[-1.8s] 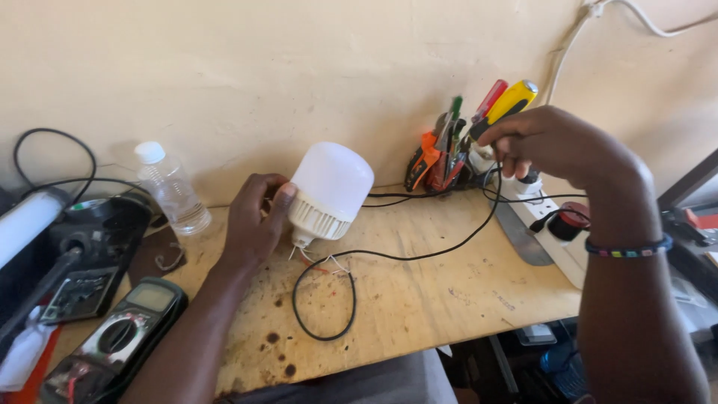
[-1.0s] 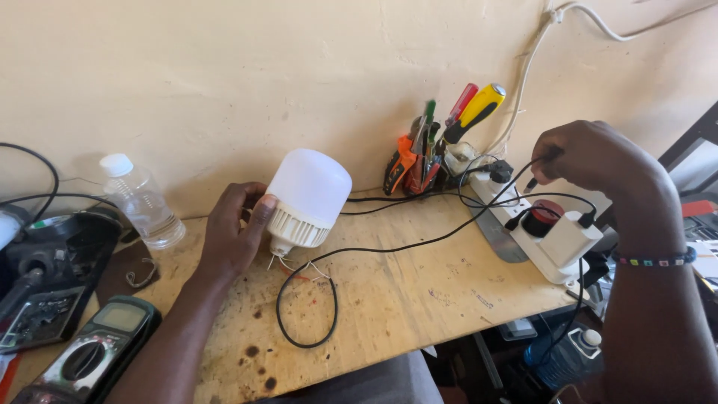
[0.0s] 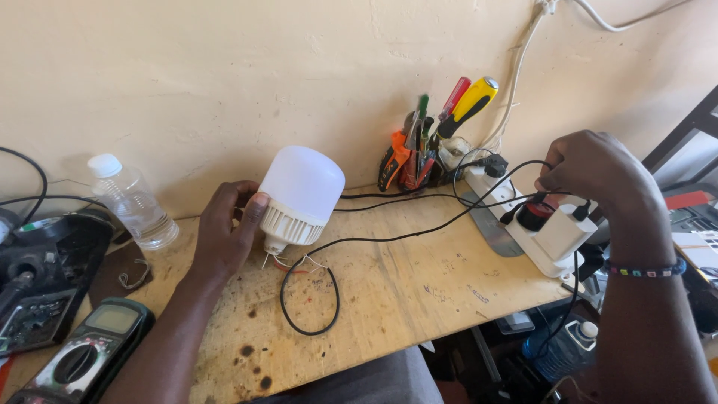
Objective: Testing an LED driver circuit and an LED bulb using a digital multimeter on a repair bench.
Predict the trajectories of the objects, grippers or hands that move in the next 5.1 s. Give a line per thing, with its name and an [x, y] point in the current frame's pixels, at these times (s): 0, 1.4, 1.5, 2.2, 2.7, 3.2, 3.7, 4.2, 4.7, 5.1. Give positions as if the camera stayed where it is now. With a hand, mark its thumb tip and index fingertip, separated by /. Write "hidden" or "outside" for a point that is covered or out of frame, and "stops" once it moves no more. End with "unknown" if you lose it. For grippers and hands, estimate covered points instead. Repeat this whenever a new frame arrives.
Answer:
large white LED bulb: [300, 198] [271, 198] [271, 198] [271, 198] [271, 198] [271, 198] [273, 204] [271, 201] [257, 208] [255, 211]
black USB cable with stripped end: [386, 240] [307, 294] stops
left hand: [262, 197]/[261, 190] [229, 203]/[233, 205] [226, 213]/[232, 216] [241, 235]/[251, 229] [243, 230]/[249, 222] [251, 232]/[253, 227] [249, 233]/[252, 228] [245, 228]/[244, 225] [263, 257]/[269, 242] [272, 247]/[272, 237]
right hand: [543, 186]/[551, 186] [321, 130]/[329, 146] [320, 134]/[327, 150] [260, 210]/[272, 225] [257, 221]/[267, 226] [287, 254]/[299, 254] [288, 252]/[304, 264] [282, 251]/[297, 256] [272, 246]/[274, 252] [276, 230]/[274, 234]

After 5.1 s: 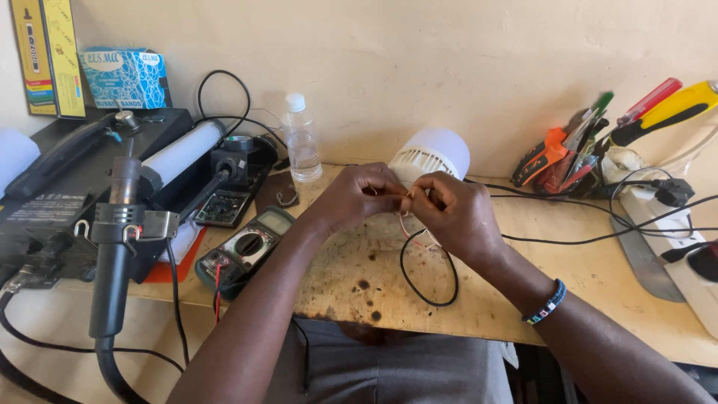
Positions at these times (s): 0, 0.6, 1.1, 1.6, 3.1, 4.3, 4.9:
left hand: [410, 206]/[412, 198] [414, 210]/[410, 197] [414, 213]/[412, 199] [412, 209]/[410, 199] [411, 212]/[408, 199] [383, 151]/[385, 176] [388, 159]/[386, 184]
right hand: [418, 192]/[415, 195] [417, 190]/[411, 184] [417, 192]/[415, 200] [447, 175]/[439, 176] [416, 194]/[413, 193] [447, 152]/[443, 164] [501, 137]/[507, 138]

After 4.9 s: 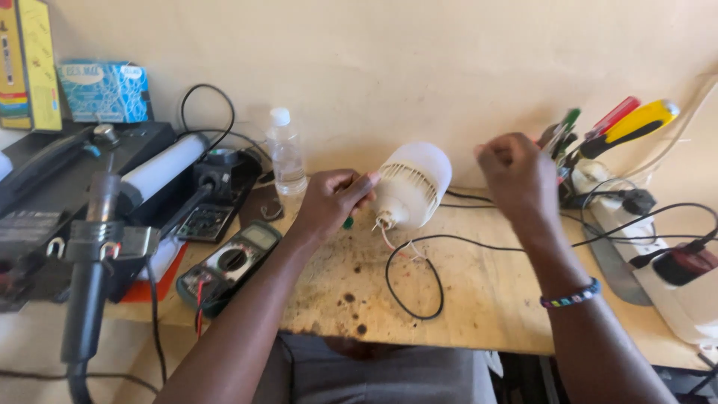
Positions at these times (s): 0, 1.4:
right hand: [480, 152]/[487, 153] [594, 158]/[573, 160]

